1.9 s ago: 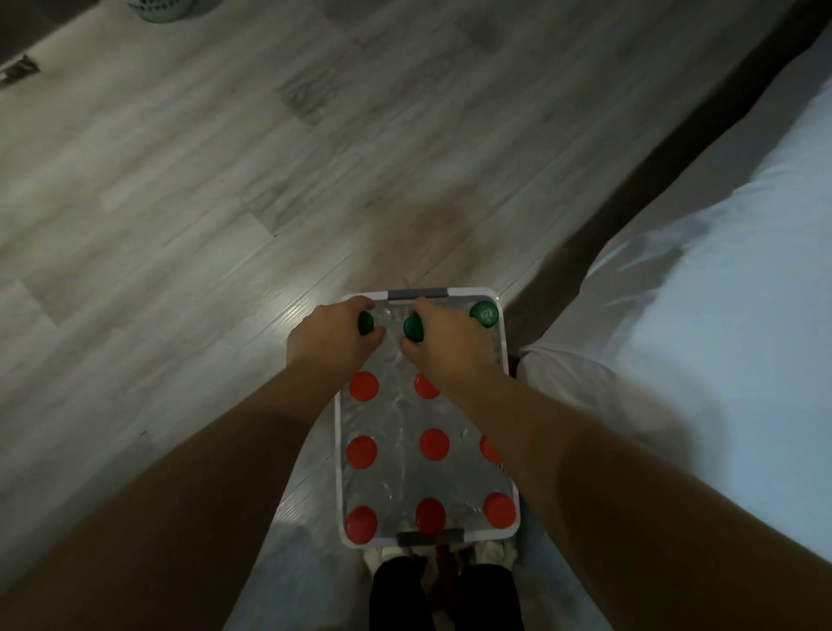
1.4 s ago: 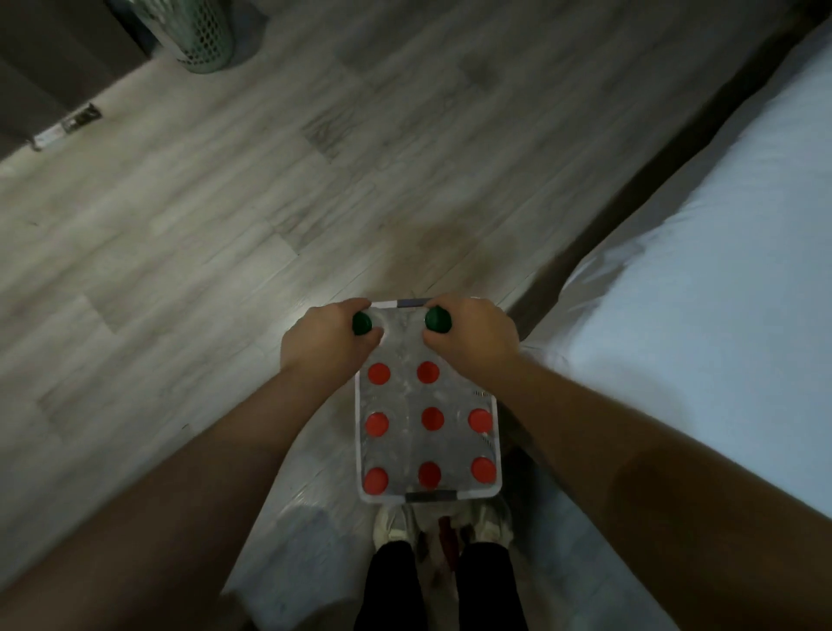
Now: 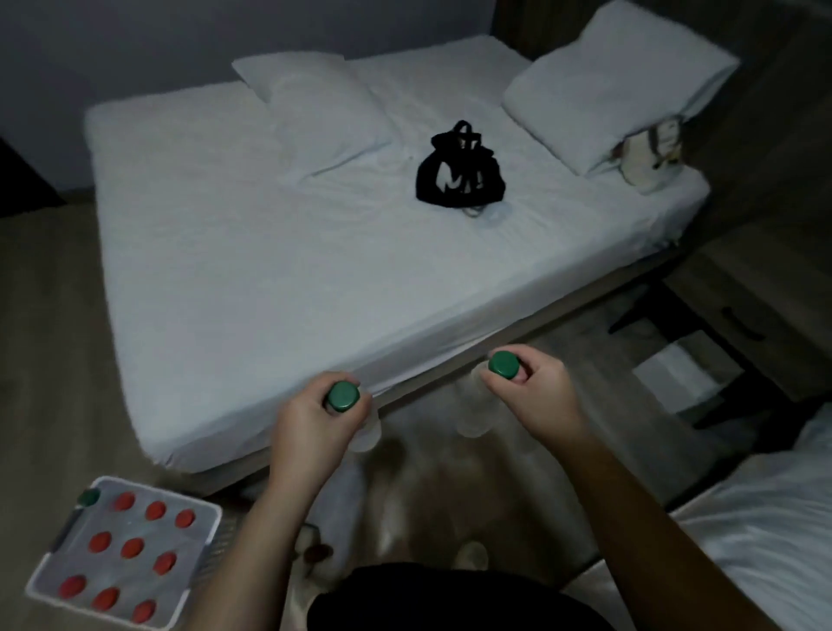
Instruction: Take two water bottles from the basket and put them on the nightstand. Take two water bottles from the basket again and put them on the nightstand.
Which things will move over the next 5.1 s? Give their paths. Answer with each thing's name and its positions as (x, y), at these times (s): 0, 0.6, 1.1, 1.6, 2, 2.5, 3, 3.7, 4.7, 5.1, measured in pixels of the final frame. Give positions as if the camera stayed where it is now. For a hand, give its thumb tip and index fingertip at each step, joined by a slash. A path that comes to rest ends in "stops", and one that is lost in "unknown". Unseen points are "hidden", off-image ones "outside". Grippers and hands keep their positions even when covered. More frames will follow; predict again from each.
green-capped water bottle: (356, 419) (598, 343) (660, 228) (716, 221) (803, 210) (825, 200) (818, 200) (810, 204) (802, 212) (802, 212)
green-capped water bottle: (485, 397) (702, 394) (758, 304) (791, 312) outside outside (831, 238) (823, 247) (815, 245) (815, 245)
left hand: (367, 396)/(359, 390) (618, 318)/(617, 311) (685, 214)/(688, 205) (752, 201)/(749, 196) outside outside outside outside/(828, 192) (810, 246)/(790, 238) (770, 267)/(748, 258)
right hand: (484, 375)/(488, 363) (728, 365)/(736, 356) (789, 273)/(804, 270) (831, 268)/outside outside outside outside outside outside (800, 254)/(785, 244)

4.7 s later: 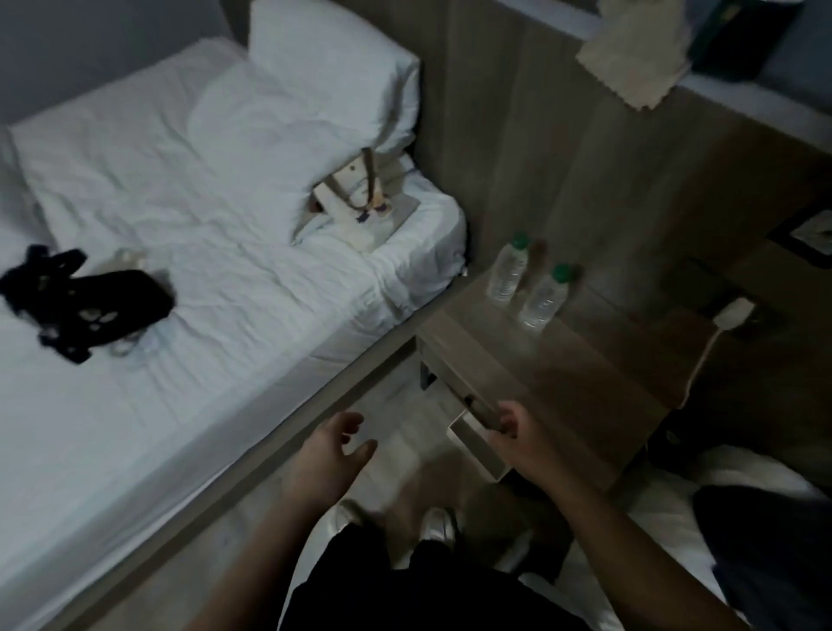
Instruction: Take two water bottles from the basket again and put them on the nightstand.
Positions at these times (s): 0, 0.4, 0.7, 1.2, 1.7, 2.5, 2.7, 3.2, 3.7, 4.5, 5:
left hand: (375, 440)/(363, 418) (254, 543)/(240, 519) outside outside outside outside outside outside outside outside outside
right hand: (485, 435)/(494, 409) (362, 457)/(368, 421) (201, 593)/(217, 538) outside outside outside outside outside outside outside outside

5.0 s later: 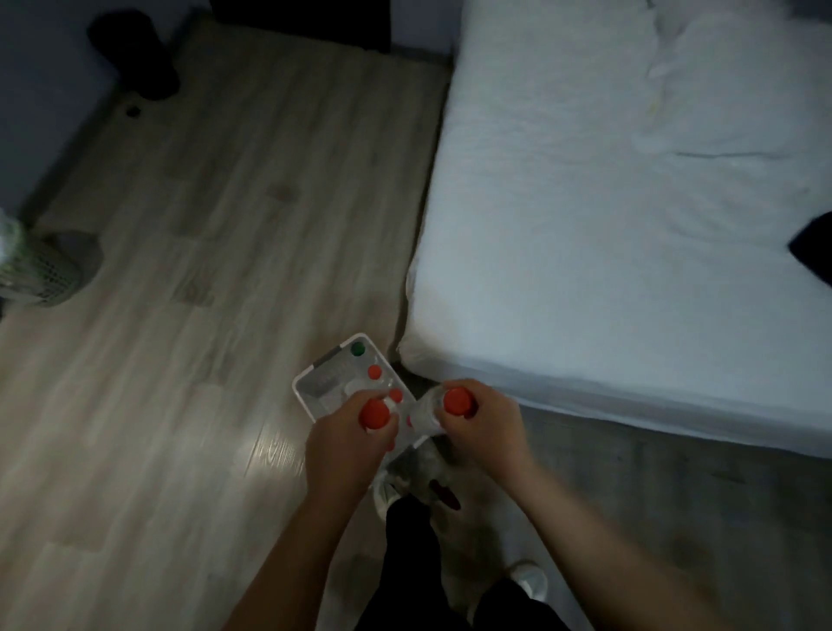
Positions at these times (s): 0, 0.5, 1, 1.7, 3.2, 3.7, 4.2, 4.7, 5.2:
red-capped water bottle: (381, 420) (671, 527) outside outside outside outside outside outside outside
red-capped water bottle: (438, 409) (771, 560) outside outside outside outside outside outside outside
left hand: (396, 411)/(388, 397) (710, 533)/(693, 508) outside outside outside outside outside outside outside
right hand: (438, 410)/(439, 390) (786, 558)/(806, 552) outside outside outside outside outside outside outside

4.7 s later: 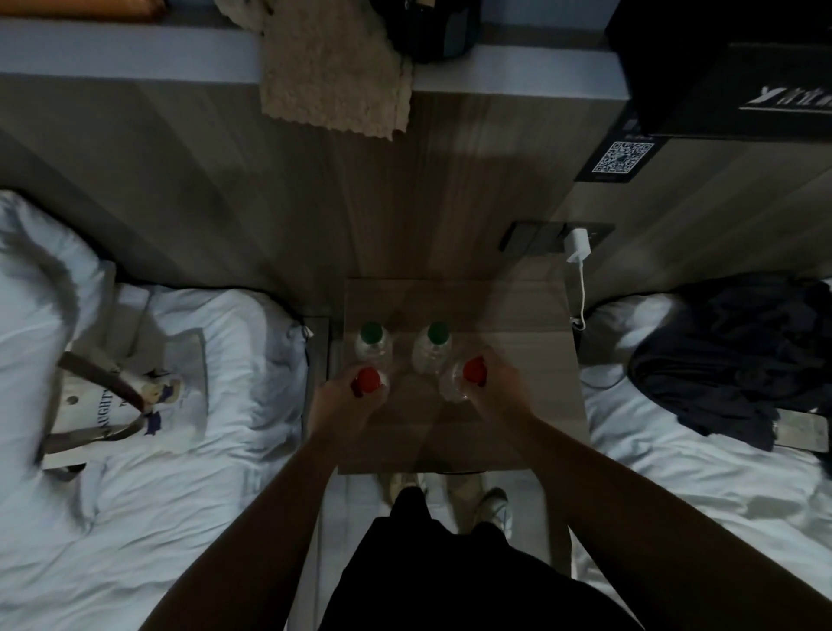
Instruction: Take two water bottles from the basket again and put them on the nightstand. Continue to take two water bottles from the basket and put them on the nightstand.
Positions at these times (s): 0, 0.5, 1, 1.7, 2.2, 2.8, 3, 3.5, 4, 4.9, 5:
left hand: (387, 387)/(382, 373) (385, 394)/(375, 375) (387, 430)/(357, 399) outside outside outside outside unknown
right hand: (454, 380)/(471, 357) (457, 378)/(475, 360) (495, 423)/(504, 421) (589, 567)/(570, 538) outside outside outside outside unknown

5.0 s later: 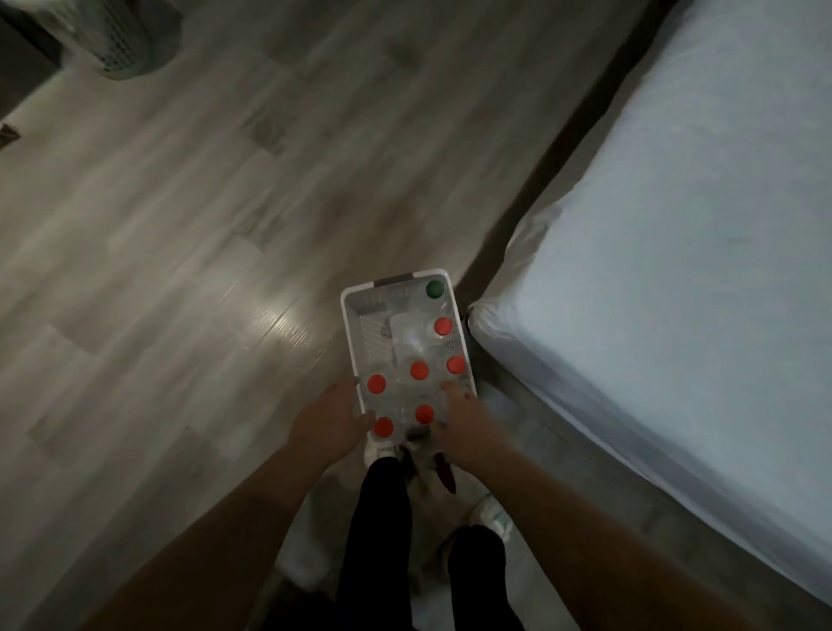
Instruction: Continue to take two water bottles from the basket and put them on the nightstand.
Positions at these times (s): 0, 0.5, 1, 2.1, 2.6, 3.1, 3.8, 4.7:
red-capped water bottle: (378, 388) (379, 386) (379, 383) outside outside outside outside outside
red-capped water bottle: (419, 375) (417, 374) (418, 378) outside outside outside outside outside
left hand: (378, 408)/(364, 378) (392, 384)/(380, 352) (388, 371)/(380, 343) outside outside outside outside outside
right hand: (426, 421)/(434, 388) (408, 372)/(415, 352) (408, 367)/(414, 352) outside outside outside outside outside

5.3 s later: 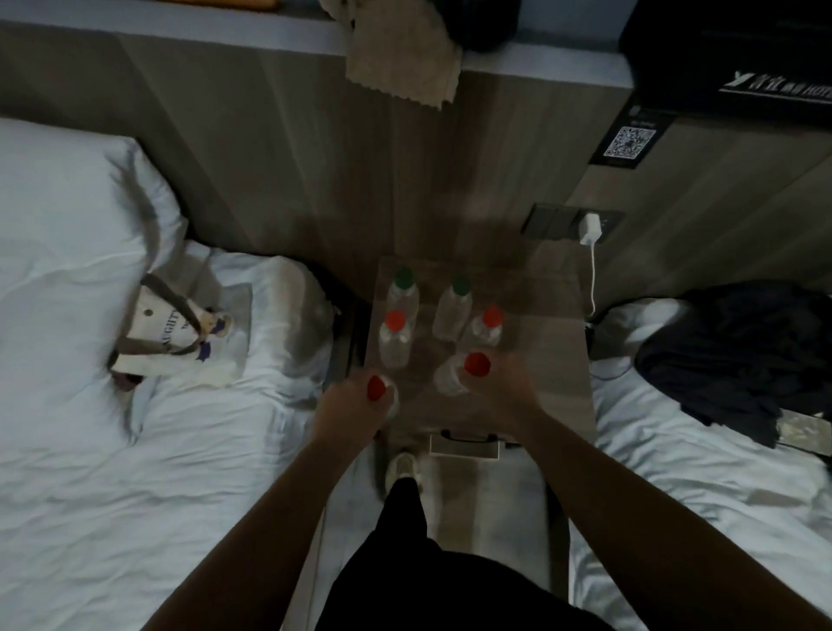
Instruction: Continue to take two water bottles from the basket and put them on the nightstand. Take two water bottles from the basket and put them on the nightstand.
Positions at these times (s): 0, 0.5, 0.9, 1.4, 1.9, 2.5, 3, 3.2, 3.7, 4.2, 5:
red-capped water bottle: (383, 397) (380, 371) (384, 368) (375, 370) (377, 368) (377, 368) (377, 368) hidden hidden hidden hidden
red-capped water bottle: (462, 372) (438, 340) (431, 328) (431, 327) (433, 328) (433, 328) (433, 328) hidden hidden hidden hidden
left hand: (390, 386)/(383, 384) (386, 354)/(381, 355) (388, 347)/(386, 353) (390, 355)/(364, 337) (430, 468)/(383, 452) outside outside outside unknown
right hand: (460, 373)/(461, 363) (434, 329)/(439, 327) (427, 310)/(429, 313) (425, 315)/(439, 299) (502, 419)/(494, 382) (512, 555)/(482, 503) outside outside outside outside unknown

